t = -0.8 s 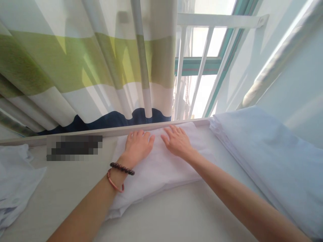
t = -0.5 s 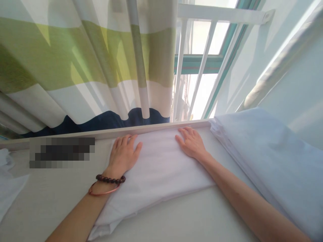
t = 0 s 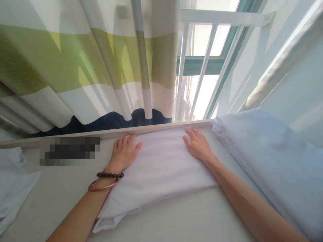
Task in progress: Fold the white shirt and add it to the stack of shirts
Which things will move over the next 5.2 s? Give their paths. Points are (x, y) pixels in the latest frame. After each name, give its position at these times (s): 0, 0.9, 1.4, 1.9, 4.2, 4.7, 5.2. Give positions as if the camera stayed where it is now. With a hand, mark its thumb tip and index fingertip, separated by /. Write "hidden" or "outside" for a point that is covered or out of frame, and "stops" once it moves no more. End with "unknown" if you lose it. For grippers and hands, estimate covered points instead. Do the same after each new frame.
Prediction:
folded white shirt: (159, 171) (164, 182) (162, 182) (161, 193) (234, 195) outside outside
left hand: (139, 144)/(135, 138) (153, 145)/(150, 139) (151, 147)/(149, 139) (127, 151)/(120, 148) (182, 143)/(183, 136) (253, 95)/(245, 90) (257, 102)/(247, 99)
right hand: (186, 137)/(187, 132) (173, 139)/(178, 132) (172, 141)/(174, 133) (190, 148)/(194, 143) (300, 188)/(264, 168) outside outside

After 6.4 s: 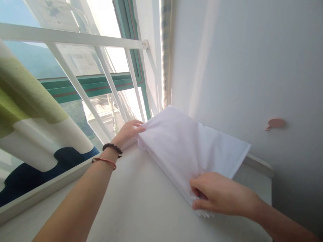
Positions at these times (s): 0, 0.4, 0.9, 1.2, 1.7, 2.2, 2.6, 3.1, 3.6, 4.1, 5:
folded white shirt: (194, 149) (183, 145) (188, 131) (195, 126) (196, 124) (168, 136) (151, 148) hidden hidden hidden hidden
left hand: (146, 128)/(143, 125) (164, 125)/(167, 121) (165, 124)/(166, 121) (178, 121)/(180, 116) (171, 124)/(170, 118) (155, 129)/(156, 124) (149, 143)/(150, 134) (140, 169)/(137, 155) outside outside unknown
right hand: (194, 204)/(203, 200) (173, 166)/(171, 149) (178, 149)/(179, 137) (187, 136)/(189, 126) (188, 140)/(190, 130) (191, 139)/(193, 130) (172, 177)/(177, 150) (152, 194)/(156, 165) outside outside outside

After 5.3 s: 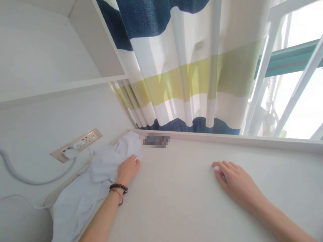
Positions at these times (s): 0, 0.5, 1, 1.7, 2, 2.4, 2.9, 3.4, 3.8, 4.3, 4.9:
crumpled white shirt: (91, 185) (97, 188) (104, 194) (126, 188) (145, 187) (199, 190) (216, 206) (223, 200) (214, 193) (200, 179) (194, 177)
left hand: (137, 160)/(136, 160) (130, 162)/(122, 158) (160, 168)/(160, 164) (153, 165)/(151, 148) (151, 167)/(158, 152) (180, 167)/(170, 138) (211, 158)/(207, 145) (196, 167)/(192, 153) (180, 148)/(176, 142) (168, 146)/(167, 144) (156, 149)/(154, 145)

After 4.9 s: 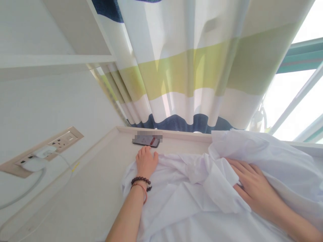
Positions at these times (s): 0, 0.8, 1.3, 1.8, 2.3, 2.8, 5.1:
crumpled white shirt: (212, 195) (218, 199) (219, 236) outside (219, 229) outside outside
left hand: (154, 152)/(151, 147) (155, 148)/(148, 140) (194, 189)/(197, 174) (195, 199)/(201, 184) (192, 193)/(195, 182) (191, 150)/(192, 145) (191, 141)/(201, 160)
right hand: (232, 179)/(218, 162) (238, 186)/(223, 168) (264, 205)/(250, 187) (290, 223)/(275, 208) (266, 200)/(256, 191) outside (307, 222)/(305, 224)

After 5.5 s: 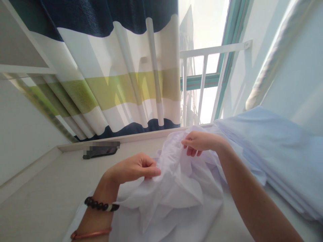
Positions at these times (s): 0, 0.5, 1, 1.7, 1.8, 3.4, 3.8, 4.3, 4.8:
crumpled white shirt: (172, 185) (172, 186) (171, 186) (167, 183) (166, 183) hidden (166, 167) (179, 152) (181, 175)
left hand: (163, 169)/(145, 177) (162, 157)/(166, 154) (159, 159)/(161, 145) (141, 142)/(138, 148) (141, 142)/(137, 146) unknown
right hand: (180, 143)/(185, 152) (169, 144)/(175, 151) (168, 158)/(164, 157) (177, 152)/(173, 148) (180, 146)/(174, 144) unknown

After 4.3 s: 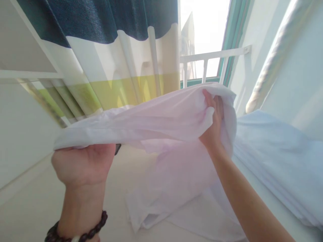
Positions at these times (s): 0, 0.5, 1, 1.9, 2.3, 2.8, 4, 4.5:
crumpled white shirt: (177, 155) (180, 177) (181, 178) (179, 180) (180, 179) (172, 190) (168, 188) (166, 182)
left hand: (84, 126)/(98, 118) (135, 145)/(137, 141) (130, 143)/(138, 146) (164, 168)/(166, 158) (138, 172)/(137, 172) (152, 159)/(146, 174) (126, 156)/(121, 156) (126, 149)/(121, 140)

